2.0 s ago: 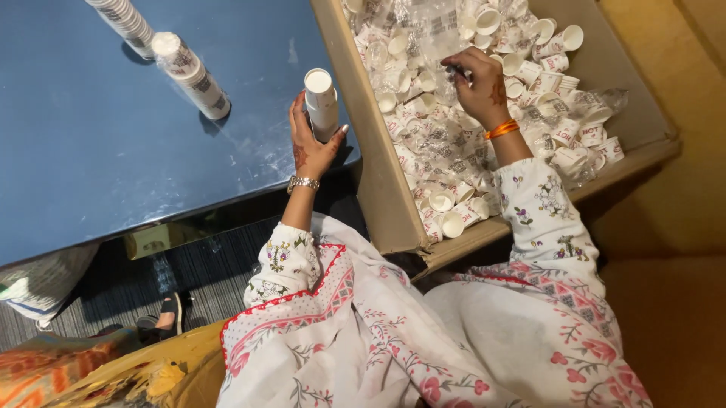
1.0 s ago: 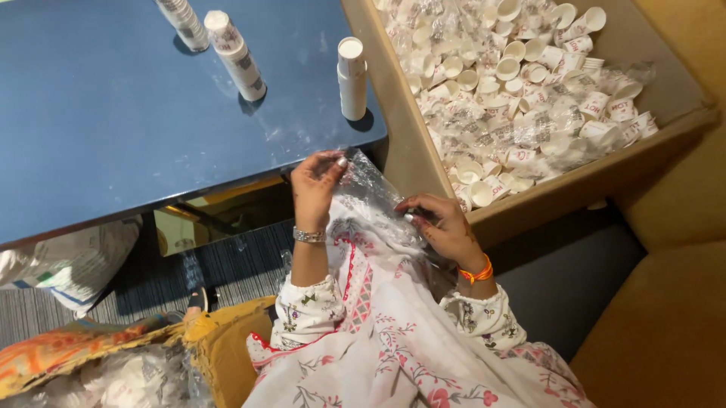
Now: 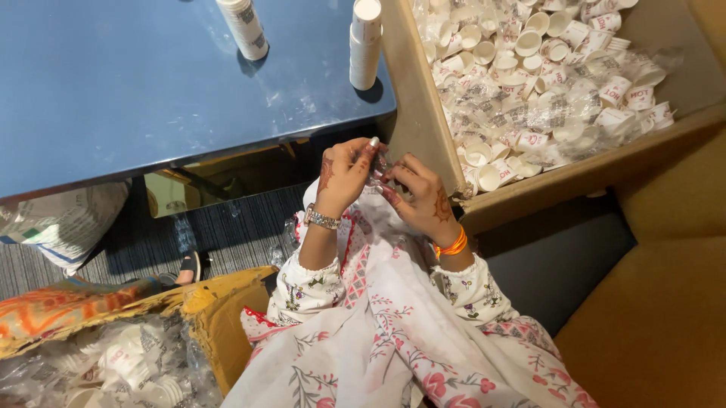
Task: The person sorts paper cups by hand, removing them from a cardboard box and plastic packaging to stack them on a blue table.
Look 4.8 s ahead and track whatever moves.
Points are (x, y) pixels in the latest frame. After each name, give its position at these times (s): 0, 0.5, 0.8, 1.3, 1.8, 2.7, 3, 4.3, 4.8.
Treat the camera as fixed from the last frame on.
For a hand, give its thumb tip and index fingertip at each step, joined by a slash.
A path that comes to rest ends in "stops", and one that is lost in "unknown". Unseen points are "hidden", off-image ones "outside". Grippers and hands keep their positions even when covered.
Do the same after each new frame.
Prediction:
clear plastic sleeve: (378, 181) (473, 153) (473, 123) (445, 120) (441, 128) (412, 139) (411, 122) (400, 42) (381, 38)
left hand: (376, 143)/(381, 147) (416, 342)/(484, 328) (436, 186)/(464, 171) (389, 88)/(384, 67) (382, 84)/(382, 80) (367, 73)/(377, 74) (358, 41)/(369, 42) (345, 27)/(339, 37) (347, 48)/(341, 52)
right hand: (384, 190)/(386, 177) (475, 98)/(489, 98) (455, 61)/(470, 57) (421, 59)/(424, 60) (416, 75)/(436, 78) (399, 90)/(394, 103) (416, 62)/(406, 66) (379, 54)/(397, 34) (376, 53)/(373, 37)

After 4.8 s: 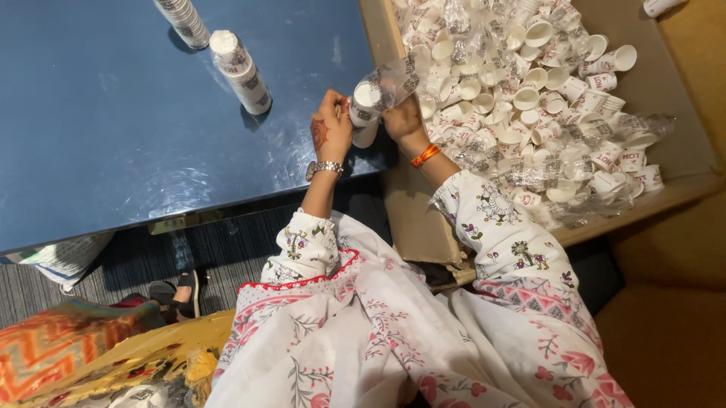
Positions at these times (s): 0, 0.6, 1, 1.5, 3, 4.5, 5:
stack of white paper cups: (365, 114) (365, 114) (344, 125) (361, 137) (338, 185) (268, 108) (232, 79)
clear plastic sleeve: (383, 90) (362, 106) (350, 120) (365, 135) (338, 179) (276, 105) (235, 78)
left hand: (348, 99)/(343, 102) (339, 116)/(337, 118) (334, 121)/(332, 116) (323, 112)/(323, 116) (327, 104)/(327, 112) (291, 126)/(253, 101) (266, 104)/(220, 98)
right hand: (377, 101)/(375, 86) (371, 112)/(369, 111) (354, 154)/(352, 120) (353, 128)/(339, 107) (339, 124)/(341, 107) (329, 128)/(324, 130) (339, 119)/(331, 110)

